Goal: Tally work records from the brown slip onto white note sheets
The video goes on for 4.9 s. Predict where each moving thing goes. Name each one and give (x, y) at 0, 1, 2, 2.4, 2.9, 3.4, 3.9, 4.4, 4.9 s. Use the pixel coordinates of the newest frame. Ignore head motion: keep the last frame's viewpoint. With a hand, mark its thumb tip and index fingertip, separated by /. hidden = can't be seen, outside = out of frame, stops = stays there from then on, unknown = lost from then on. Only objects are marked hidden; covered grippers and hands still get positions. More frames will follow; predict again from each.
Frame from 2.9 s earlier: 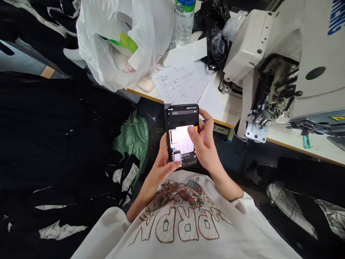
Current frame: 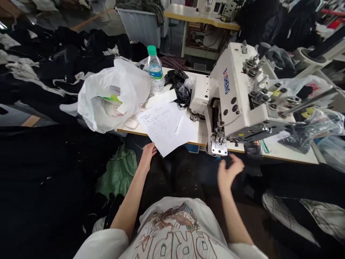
white handwritten note sheet: (164, 127) (160, 131) (151, 142) (128, 174) (129, 174) (145, 179) (136, 173) (126, 167) (132, 156)
white pen: (179, 125) (178, 126) (178, 134) (180, 130) (185, 128) (182, 120) (182, 120) (175, 130) (179, 129)
left hand: (153, 143)/(155, 144) (160, 141)/(159, 140) (139, 158)/(138, 152) (112, 189)/(110, 186) (115, 192)/(114, 188) (138, 190)/(136, 189) (126, 189)/(126, 187) (118, 186)/(119, 182) (125, 175)/(126, 170)
right hand: (224, 159)/(230, 153) (175, 132)/(171, 124) (176, 130)/(177, 124) (182, 132)/(178, 124) (179, 135)/(176, 126) (177, 125)/(174, 120) (177, 127)/(174, 122) (167, 134)/(171, 128) (170, 122)/(173, 125)

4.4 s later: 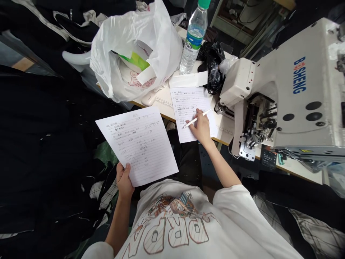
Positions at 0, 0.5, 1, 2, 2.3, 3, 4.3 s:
white handwritten note sheet: (140, 146) (149, 137) (157, 127) (150, 124) (150, 122) (148, 119) (152, 118)
white pen: (196, 119) (203, 118) (204, 96) (206, 94) stops
left hand: (129, 163)/(128, 158) (138, 154)/(136, 148) (141, 144)/(141, 138) (135, 139)/(137, 137) (135, 138)/(137, 135) (134, 136)/(134, 132) (142, 145)/(139, 132)
right hand: (187, 121)/(192, 115) (197, 109)/(197, 113) (192, 88)/(192, 92) (194, 86)/(196, 93) (195, 86)/(196, 93) (202, 85)/(197, 90) (199, 86)/(198, 91)

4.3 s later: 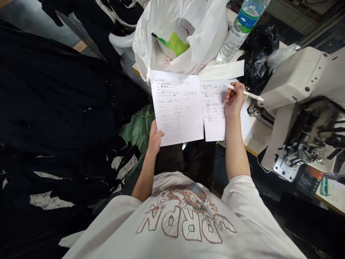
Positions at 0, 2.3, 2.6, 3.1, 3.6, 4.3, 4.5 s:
white pen: (245, 93) hidden (244, 79) (241, 81) (246, 78) (250, 82) (248, 84)

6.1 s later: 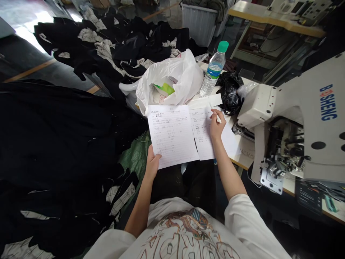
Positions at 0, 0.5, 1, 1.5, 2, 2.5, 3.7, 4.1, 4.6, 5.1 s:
white pen: (217, 116) (217, 118) (222, 120) (227, 123) (225, 121) (222, 121) (231, 124) (234, 118) (231, 118) (231, 118)

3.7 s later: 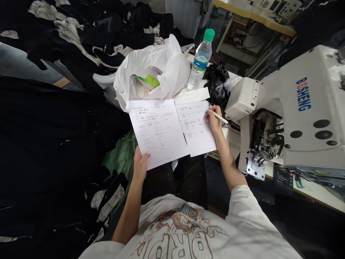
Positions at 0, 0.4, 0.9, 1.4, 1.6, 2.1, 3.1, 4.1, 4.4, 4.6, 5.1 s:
white pen: (219, 117) (222, 112) stops
right hand: (209, 111)/(210, 110) (208, 114)/(211, 116) stops

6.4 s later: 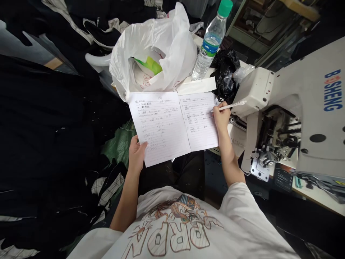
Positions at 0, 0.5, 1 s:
left hand: (149, 139)/(144, 136) (145, 132)/(146, 134) (143, 132)/(145, 133)

